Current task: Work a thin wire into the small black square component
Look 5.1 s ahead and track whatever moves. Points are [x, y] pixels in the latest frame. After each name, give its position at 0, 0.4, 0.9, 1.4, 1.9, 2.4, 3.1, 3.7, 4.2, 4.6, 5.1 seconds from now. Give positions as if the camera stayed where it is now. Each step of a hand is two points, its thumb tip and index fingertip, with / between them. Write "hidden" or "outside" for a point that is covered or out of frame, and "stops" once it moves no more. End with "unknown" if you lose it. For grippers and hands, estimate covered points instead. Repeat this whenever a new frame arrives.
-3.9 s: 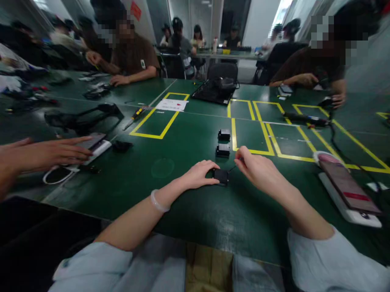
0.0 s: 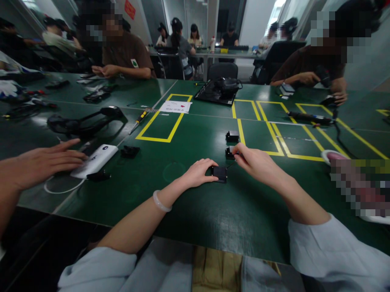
small black square component: [219, 174] [220, 173] [221, 172] [222, 172] [223, 174] [223, 173] [231, 177] stops
thin black wire: [231, 165] [232, 166] [233, 165] [234, 166] [235, 167] [236, 166] [243, 170] stops
left hand: [218, 179]/[218, 169] [219, 179]/[218, 169] [220, 178]/[220, 168] [221, 178]/[220, 169] [223, 179]/[222, 170] [223, 179]/[222, 169] [231, 183]/[230, 172] stops
right hand: [236, 156]/[234, 155] [235, 155]/[235, 155] [235, 156]/[237, 155] [237, 156]/[238, 155] [239, 158]/[237, 158] [239, 156]/[239, 156] [242, 156]/[245, 157] [247, 162]/[243, 160] [245, 157]/[243, 155] [245, 156]/[247, 158] [244, 157]/[244, 158]

